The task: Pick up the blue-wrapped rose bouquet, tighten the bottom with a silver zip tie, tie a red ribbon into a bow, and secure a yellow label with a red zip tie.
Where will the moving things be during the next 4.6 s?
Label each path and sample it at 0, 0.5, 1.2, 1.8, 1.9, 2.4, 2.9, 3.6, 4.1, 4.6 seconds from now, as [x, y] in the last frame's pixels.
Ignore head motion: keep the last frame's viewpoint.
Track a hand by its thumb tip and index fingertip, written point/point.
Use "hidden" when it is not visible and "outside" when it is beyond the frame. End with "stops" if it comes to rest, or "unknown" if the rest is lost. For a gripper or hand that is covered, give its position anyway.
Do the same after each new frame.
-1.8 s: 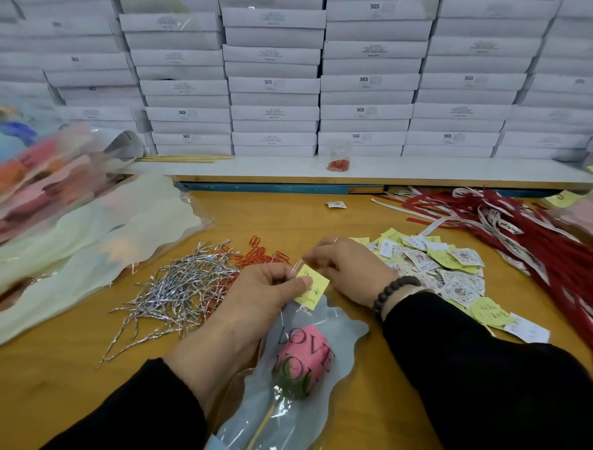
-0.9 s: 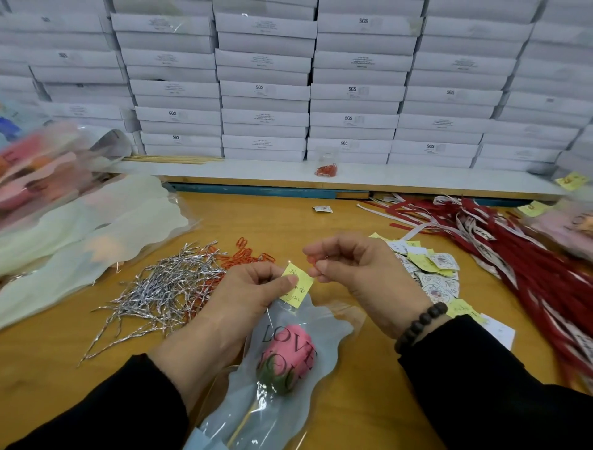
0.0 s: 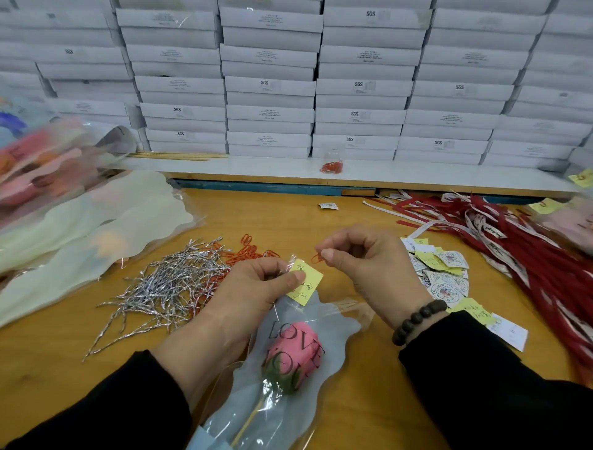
blue-wrapped pink rose bouquet: [274, 385] [275, 386] [276, 387] [275, 387] [276, 388] [274, 388] [273, 387] [271, 384] [305, 334] [287, 301]
yellow paper label: [303, 282] [303, 283] [306, 284] [305, 287] [306, 286] [304, 287] [299, 282] [294, 277] [341, 227] [256, 197]
red paper clip: [317, 258] [314, 264] [314, 262] [312, 266] [312, 266] [309, 271] [305, 273] [298, 270] [346, 222] [257, 194]
left hand: [305, 275]/[306, 283] [307, 277]/[309, 286] [309, 278]/[310, 289] [308, 278]/[305, 292] [309, 278]/[308, 291] [307, 279]/[310, 286] [306, 274]/[312, 280] [300, 270]/[307, 279] [305, 284]/[307, 307] [280, 260]/[281, 265]
right hand: [317, 253]/[316, 247] [308, 260]/[319, 256] [308, 249]/[315, 252] [306, 253]/[313, 258] [305, 252]/[312, 256] [304, 259]/[313, 263] [302, 259]/[311, 264] [297, 262]/[310, 284] [363, 239]/[365, 232] [365, 214]/[361, 224]

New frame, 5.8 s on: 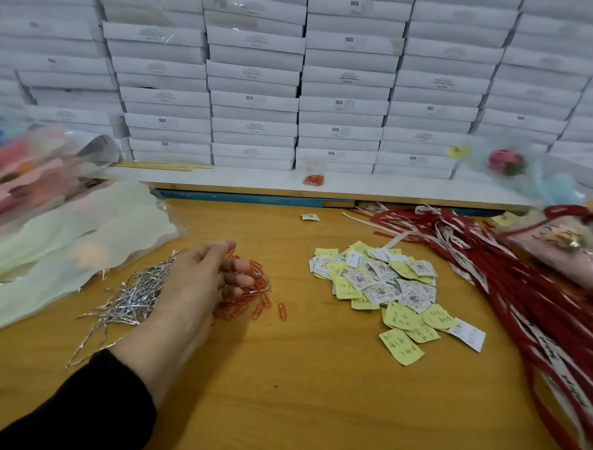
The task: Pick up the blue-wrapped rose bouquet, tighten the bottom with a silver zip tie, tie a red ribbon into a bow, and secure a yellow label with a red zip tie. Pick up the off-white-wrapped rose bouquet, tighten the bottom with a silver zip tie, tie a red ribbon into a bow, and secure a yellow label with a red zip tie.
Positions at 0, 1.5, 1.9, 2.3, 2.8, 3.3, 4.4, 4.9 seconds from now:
off-white-wrapped orange rose bouquet: [42, 281] [42, 281] [111, 280] [172, 280] [239, 279] [297, 294] [287, 309] [295, 306]

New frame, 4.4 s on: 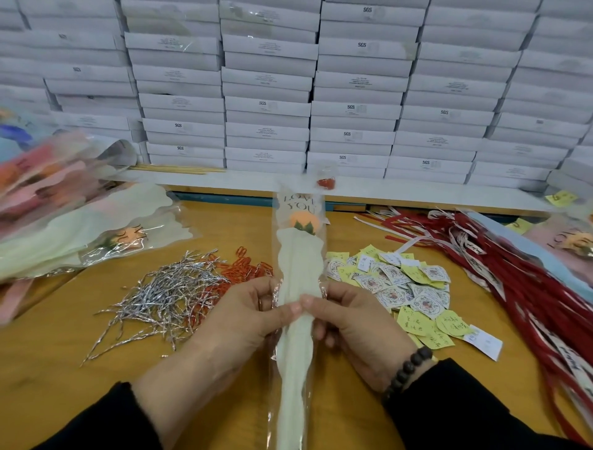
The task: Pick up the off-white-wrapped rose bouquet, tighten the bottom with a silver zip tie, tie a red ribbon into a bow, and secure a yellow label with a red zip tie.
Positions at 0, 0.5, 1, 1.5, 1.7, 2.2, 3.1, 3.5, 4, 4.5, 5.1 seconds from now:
left hand: [308, 310]/[309, 298] [287, 283]/[296, 299] [297, 307]/[295, 296] [293, 284]/[296, 287] [292, 297]/[291, 284] [296, 288]/[306, 304] [299, 303]/[300, 293] [289, 293]/[299, 299] [291, 295]/[298, 302] [300, 300]/[301, 305] [302, 306]/[301, 304]
right hand: [295, 298]/[293, 301] [301, 299]/[299, 294] [304, 285]/[307, 305] [296, 301]/[307, 305] [290, 306]/[297, 308] [302, 295]/[305, 287] [295, 297]/[295, 304] [295, 297]/[294, 294] [296, 297]/[295, 288] [294, 299]/[294, 292] [295, 298]/[296, 296]

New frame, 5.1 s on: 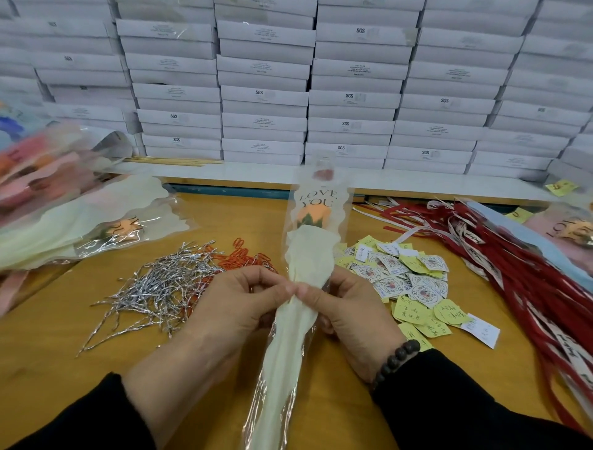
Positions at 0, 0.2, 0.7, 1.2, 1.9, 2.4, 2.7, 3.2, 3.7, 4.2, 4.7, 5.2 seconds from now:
off-white-wrapped orange rose bouquet: [298, 301] [291, 299] [284, 297] [288, 299] [292, 296] [295, 292] [298, 294] [298, 296] [259, 277] [222, 270] [225, 275] [228, 278]
left hand: [298, 295]/[297, 294] [296, 288]/[293, 288] [283, 279]/[281, 281] [290, 283]/[285, 285] [297, 280]/[297, 286] [305, 287]/[304, 281] [312, 290]/[312, 282] [303, 283]/[296, 291] [275, 257]/[271, 261] [236, 237]/[234, 244] [237, 246]/[238, 246] [240, 251]/[242, 252]
right hand: [292, 288]/[293, 286] [293, 275]/[292, 287] [291, 293]/[298, 294] [289, 295]/[295, 294] [292, 289]/[293, 286] [294, 281]/[296, 283] [302, 284]/[296, 279] [301, 285]/[294, 284] [293, 270]/[284, 276] [244, 309]/[230, 276] [255, 269]/[252, 267] [275, 272]/[266, 270]

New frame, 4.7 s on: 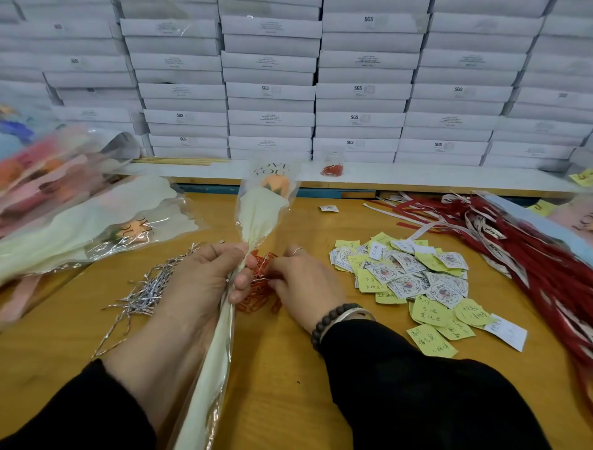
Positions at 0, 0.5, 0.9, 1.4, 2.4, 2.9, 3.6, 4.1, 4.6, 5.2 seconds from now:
off-white-wrapped orange rose bouquet: [235, 276] [238, 280] [243, 281] [247, 284] [302, 297] [296, 296] [301, 293] [301, 294] [305, 296] [297, 291]
silver twist tie: hidden [284, 279] [279, 280] [284, 271] [302, 273] [300, 286] [305, 287] [308, 286] [316, 282] [309, 286]
left hand: [247, 247]/[248, 247] [250, 252]/[252, 253] [254, 256]/[256, 256] [258, 255]/[259, 257] [305, 273]/[308, 285] [297, 266]/[302, 284] [303, 267]/[293, 267] [304, 260]/[313, 298] [318, 279]/[320, 288] [304, 267]/[311, 300]
right hand: [266, 270]/[262, 268] [287, 272]/[277, 270] [283, 281]/[284, 285] [285, 278]/[287, 282] [302, 277]/[298, 284] [305, 286]/[317, 278] [304, 285]/[306, 281] [305, 283]/[307, 281] [310, 280]/[313, 290] [321, 280]/[318, 286]

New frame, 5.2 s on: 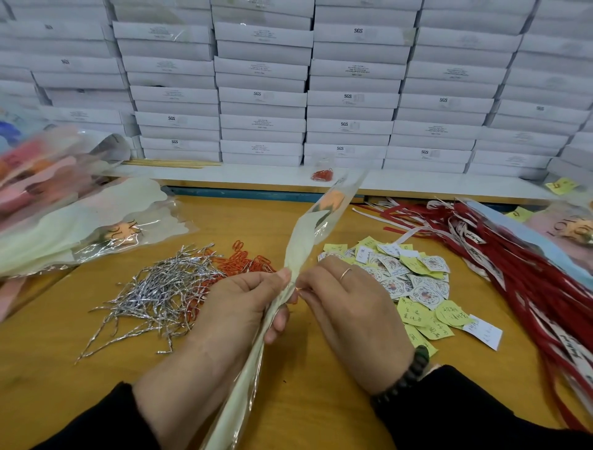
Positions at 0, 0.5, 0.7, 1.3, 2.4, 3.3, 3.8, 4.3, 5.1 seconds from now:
off-white-wrapped orange rose bouquet: [284, 292] [285, 292] [286, 295] [289, 294] [293, 293] [290, 294] [300, 299] [317, 310] [286, 294]
silver twist tie: [296, 288] [295, 286] [295, 288] [298, 283] [298, 285] [293, 289] [304, 297] [320, 307] [292, 287]
left hand: [291, 269]/[298, 301] [294, 270]/[296, 303] [295, 271]/[297, 300] [295, 269]/[299, 282] [301, 275]/[307, 284] [298, 277]/[310, 291] [309, 290]/[321, 305] [324, 295]/[336, 320] [292, 272]/[306, 293]
right hand: [307, 282]/[305, 288] [312, 280]/[310, 285] [302, 277]/[304, 288] [302, 274]/[300, 298] [289, 289]/[283, 295] [275, 297]/[270, 304] [334, 248]/[304, 265] [322, 257]/[313, 242] [502, 262]/[498, 262]

